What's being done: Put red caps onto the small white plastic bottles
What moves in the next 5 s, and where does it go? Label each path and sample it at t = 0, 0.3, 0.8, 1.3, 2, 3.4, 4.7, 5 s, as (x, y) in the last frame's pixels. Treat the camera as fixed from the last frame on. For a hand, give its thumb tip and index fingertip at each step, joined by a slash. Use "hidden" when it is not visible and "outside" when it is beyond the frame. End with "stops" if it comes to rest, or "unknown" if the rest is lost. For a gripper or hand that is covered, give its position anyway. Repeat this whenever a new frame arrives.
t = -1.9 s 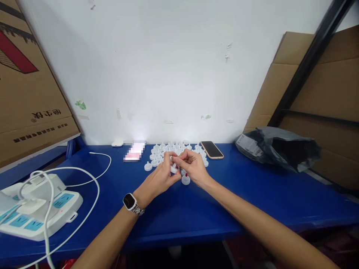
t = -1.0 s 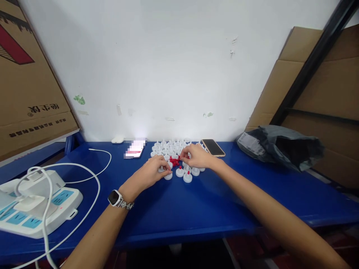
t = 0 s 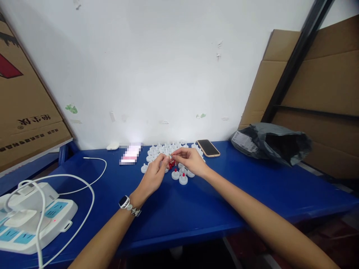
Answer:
small white plastic bottle top: (167, 161) (164, 161) (167, 167) (168, 167) (167, 178) (165, 181) stops
small white plastic bottle top: hidden hidden hidden hidden hidden (164, 165) (177, 159) (182, 164)
left hand: (170, 159)/(171, 162) (171, 163)/(170, 159) (173, 170)/(172, 155) (174, 168)/(172, 154) (172, 173)/(171, 175) (170, 168)/(168, 169) (171, 166)/(171, 156) (169, 165)/(170, 164)
right hand: (173, 158)/(173, 157) (174, 155)/(176, 154) (171, 159)/(171, 161) (171, 158)/(173, 160) (182, 160)/(182, 161) (173, 161)/(175, 161) (180, 156)/(182, 159) (181, 160)/(183, 162)

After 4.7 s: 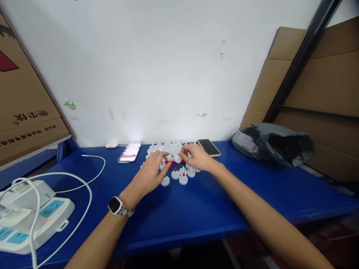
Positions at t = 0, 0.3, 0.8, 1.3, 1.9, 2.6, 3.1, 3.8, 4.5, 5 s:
small white plastic bottle top: hidden hidden hidden (161, 163) (161, 163) (163, 164) (164, 163) (167, 162) (181, 168) hidden
left hand: (171, 165)/(171, 155) (169, 165)/(170, 163) (170, 165)/(171, 161) (166, 165)/(165, 162) (165, 165)/(164, 163) (168, 166)/(167, 164) (169, 166)/(168, 163) (173, 168)/(169, 147) (164, 164)/(163, 163) (160, 160)/(160, 161)
right hand: (180, 155)/(182, 159) (181, 160)/(183, 161) (178, 160)/(178, 162) (172, 164)/(174, 163) (172, 165)/(174, 163) (174, 169)/(177, 166) (171, 156)/(173, 156) (169, 156)/(177, 158) (178, 167)/(180, 168) (173, 168)/(173, 169)

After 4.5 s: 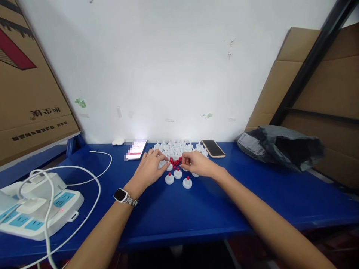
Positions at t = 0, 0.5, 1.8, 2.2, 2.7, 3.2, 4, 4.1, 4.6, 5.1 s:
small white plastic bottle top: (163, 164) (164, 161) (170, 164) (168, 161) (168, 167) (172, 169) stops
small white plastic bottle top: hidden hidden hidden hidden hidden (161, 166) (171, 159) (170, 160) (172, 161) (177, 157)
left hand: (170, 162)/(169, 161) (165, 158)/(166, 159) (176, 166)/(175, 154) (175, 164)/(171, 151) (164, 167)/(161, 165) (163, 164)/(162, 164) (172, 155)/(174, 161) (174, 160)/(174, 160) (177, 166)/(177, 152) (181, 164)/(180, 148)
right hand: (183, 166)/(185, 167) (178, 167)/(178, 168) (173, 157)/(176, 165) (172, 153)/(177, 163) (170, 165)/(173, 167) (178, 165)/(176, 166) (176, 151)/(178, 152) (174, 152)/(177, 154) (176, 154)/(179, 161) (180, 150)/(182, 156)

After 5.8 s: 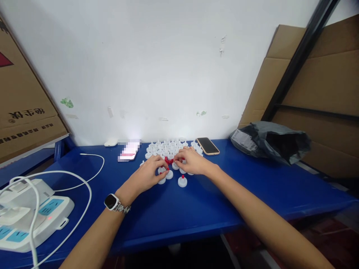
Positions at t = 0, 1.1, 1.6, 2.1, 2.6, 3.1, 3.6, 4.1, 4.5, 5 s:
small white plastic bottle top: hidden (160, 159) (160, 161) (162, 160) (164, 162) (172, 149) (172, 153) (171, 153) (171, 153) hidden
left hand: (169, 171)/(169, 171) (167, 161)/(166, 157) (166, 162)/(165, 161) (167, 163)/(165, 165) (170, 164)/(169, 155) (162, 157)/(161, 147) (160, 159)/(161, 158) (163, 160)/(163, 160) (167, 160)/(167, 151) (165, 162)/(164, 157)
right hand: (175, 163)/(175, 166) (166, 150)/(165, 153) (171, 160)/(174, 160) (168, 152)/(170, 152) (164, 155)/(171, 156) (174, 144)/(177, 147) (174, 151)/(175, 152) (177, 148)/(176, 147) (174, 149)/(173, 149) (175, 163)/(174, 165)

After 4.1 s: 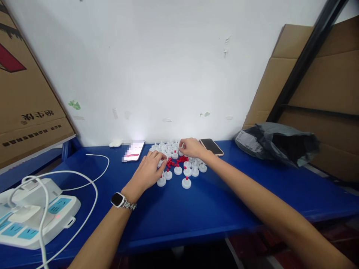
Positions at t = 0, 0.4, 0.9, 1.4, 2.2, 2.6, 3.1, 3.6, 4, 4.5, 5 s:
small white plastic bottle top: hidden hidden (165, 160) (166, 161) (171, 159) (176, 154) (173, 168) (174, 168) (172, 167) (172, 168) (177, 170)
left hand: (167, 161)/(167, 161) (172, 161)/(171, 152) (169, 163)/(168, 158) (170, 164)/(169, 159) (175, 163)/(174, 158) (170, 160)/(170, 150) (170, 164)/(170, 165) (175, 164)/(173, 166) (174, 164)/(171, 168) (169, 168)/(168, 168) (164, 171)/(167, 174)
right hand: (181, 149)/(180, 148) (178, 150)/(178, 151) (179, 164)/(178, 166) (177, 162)/(178, 164) (172, 152)/(178, 154) (178, 148)/(183, 150) (172, 164)/(173, 165) (181, 168)/(179, 167) (178, 169)/(178, 169) (174, 169)/(171, 164) (175, 172)/(177, 171)

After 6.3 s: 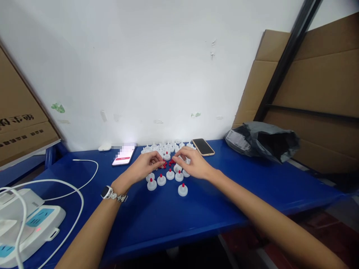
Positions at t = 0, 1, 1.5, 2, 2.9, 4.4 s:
small white plastic bottle top: hidden (187, 165) (174, 157) (179, 164) (188, 174) (188, 174)
small white plastic bottle top: hidden hidden hidden hidden (188, 164) (181, 158)
left hand: (167, 162)/(164, 164) (178, 160)/(176, 162) (170, 153)/(168, 154) (177, 158)/(176, 159) (173, 156)/(171, 164) (173, 157)/(174, 156)
right hand: (175, 162)/(175, 163) (187, 160)/(188, 161) (174, 144)/(175, 150) unknown

